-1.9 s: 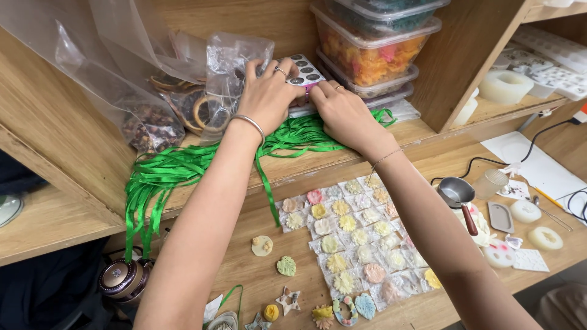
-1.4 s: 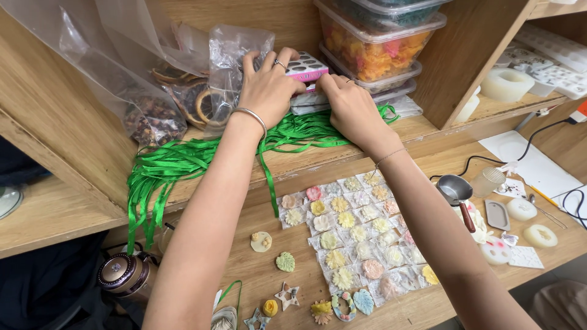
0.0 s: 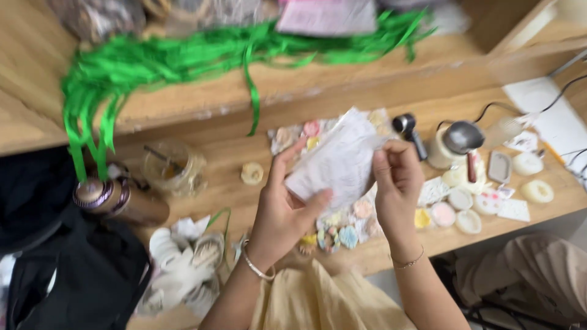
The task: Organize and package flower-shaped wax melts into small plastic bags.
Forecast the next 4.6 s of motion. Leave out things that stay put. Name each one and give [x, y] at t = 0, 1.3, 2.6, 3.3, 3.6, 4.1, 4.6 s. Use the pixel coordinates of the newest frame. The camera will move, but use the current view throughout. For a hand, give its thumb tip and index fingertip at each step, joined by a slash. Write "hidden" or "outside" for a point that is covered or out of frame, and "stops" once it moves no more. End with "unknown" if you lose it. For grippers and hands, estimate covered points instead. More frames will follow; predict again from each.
stack of printed plastic bags: [334, 163] [245, 193] stops
single printed plastic bag: hidden [329, 210] [323, 229] [312, 216] [311, 221] [307, 224] [307, 227]
left hand: [338, 202]/[307, 142] [255, 201]/[253, 193] [321, 229]/[315, 211] [309, 214]/[299, 201] [305, 219]/[296, 202] [295, 219]/[290, 216] [284, 216]/[289, 223]
right hand: [380, 154]/[379, 150] [349, 214]/[352, 194] [332, 239]/[325, 223] [343, 218]/[342, 219] [338, 222]/[335, 220] [334, 221]/[325, 222] [337, 218]/[336, 222]

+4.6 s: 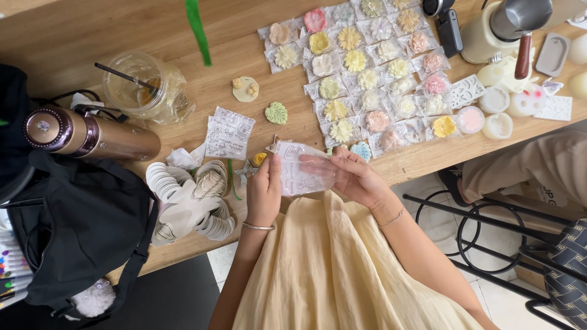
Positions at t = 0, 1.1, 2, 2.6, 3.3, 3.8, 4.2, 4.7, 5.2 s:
single printed plastic bag: [303, 169] [256, 187] [255, 181] [253, 188] [237, 195] [235, 200] [233, 202] [237, 206] [253, 197]
green leaf-shaped wax melt: [276, 113] [276, 113] [300, 106] [305, 109] [288, 121] [287, 129] [286, 127] stops
white star wax melt with seashells: [273, 146] [273, 146] [273, 146] [273, 146] [273, 146] [273, 146] [273, 146] [273, 153] [323, 106]
left hand: [276, 158]/[281, 164] [274, 194]/[237, 152] [269, 189]/[231, 149] [270, 194]/[230, 157] [257, 200]/[211, 167] [254, 203]/[208, 170] [252, 208]/[204, 176] [255, 210]/[208, 178] [268, 203]/[230, 165]
right hand: [337, 156]/[335, 160] [304, 126]/[305, 112] [295, 117]/[297, 93] [309, 110]/[302, 90] [286, 123]/[284, 109] [285, 129]/[290, 118] [283, 134]/[293, 119] [281, 165]/[281, 141] [335, 117]/[325, 94]

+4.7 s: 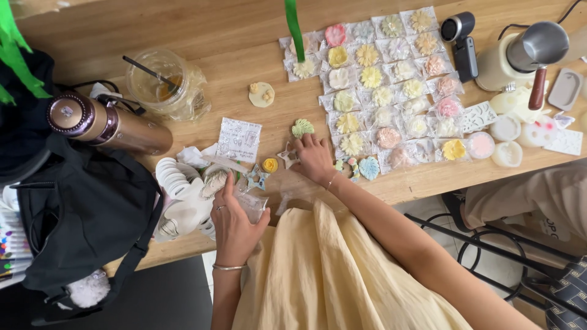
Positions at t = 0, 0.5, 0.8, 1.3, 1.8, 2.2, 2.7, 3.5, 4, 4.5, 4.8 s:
single printed plastic bag: [251, 205] [267, 198] [284, 188] [289, 186] [310, 182] [334, 176] [339, 187] [340, 215] [324, 190] [323, 187] [323, 182]
white star wax melt with seashells: [290, 156] [351, 112] [408, 104] [413, 122] [361, 140] [366, 146] [381, 144] [384, 145] [399, 118] [411, 136] [407, 116]
left hand: [268, 211]/[226, 175] [282, 205]/[249, 164] [297, 197]/[271, 151] [303, 194]/[279, 148] [324, 174]/[291, 130] [349, 159]/[327, 127] [351, 155]/[342, 136] [347, 167]/[369, 173] [339, 199]/[317, 143] [342, 196]/[316, 141] [340, 192]/[314, 139]
right hand: [294, 169]/[296, 146] [357, 126]/[348, 103] [429, 108]/[419, 78] [427, 126]/[411, 100] [361, 128]/[356, 114] [371, 134]/[372, 123] [417, 171]/[422, 152] [394, 134]/[373, 122] [420, 122]/[389, 107] [431, 136]/[395, 110] [415, 126]/[382, 117]

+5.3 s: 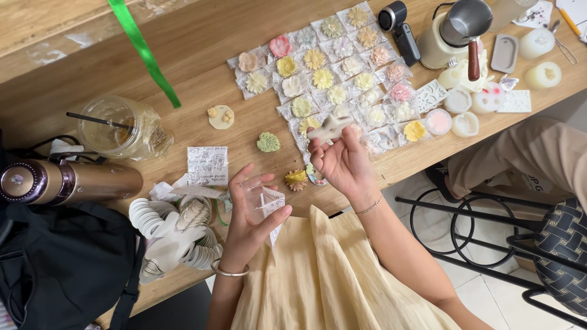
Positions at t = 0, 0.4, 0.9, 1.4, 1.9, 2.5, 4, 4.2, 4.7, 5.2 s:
single printed plastic bag: [268, 206] [270, 206] [288, 188] [321, 187] [335, 185] [305, 175] [310, 187] [308, 185] [321, 197] [311, 179]
white star wax melt with seashells: [330, 129] [323, 134] [315, 161] [326, 180] [339, 178] [320, 166] [303, 193] [308, 190] [319, 207] [315, 183]
left hand: [287, 210]/[253, 165] [291, 211]/[256, 165] [310, 204]/[270, 145] [323, 208]/[319, 144] [346, 216]/[334, 137] [291, 183]/[296, 167] [282, 189]/[298, 176] [284, 192]/[299, 176] [315, 186]/[324, 190] [296, 170]/[306, 170]
right hand: [350, 123]/[325, 121] [344, 131]/[333, 111] [329, 168]/[319, 140] [333, 184]/[326, 153] [348, 183]/[345, 148] [338, 175]/[341, 142] [349, 169]/[351, 138] [351, 159]/[354, 136] [338, 155]/[340, 136] [333, 177]/[331, 171]

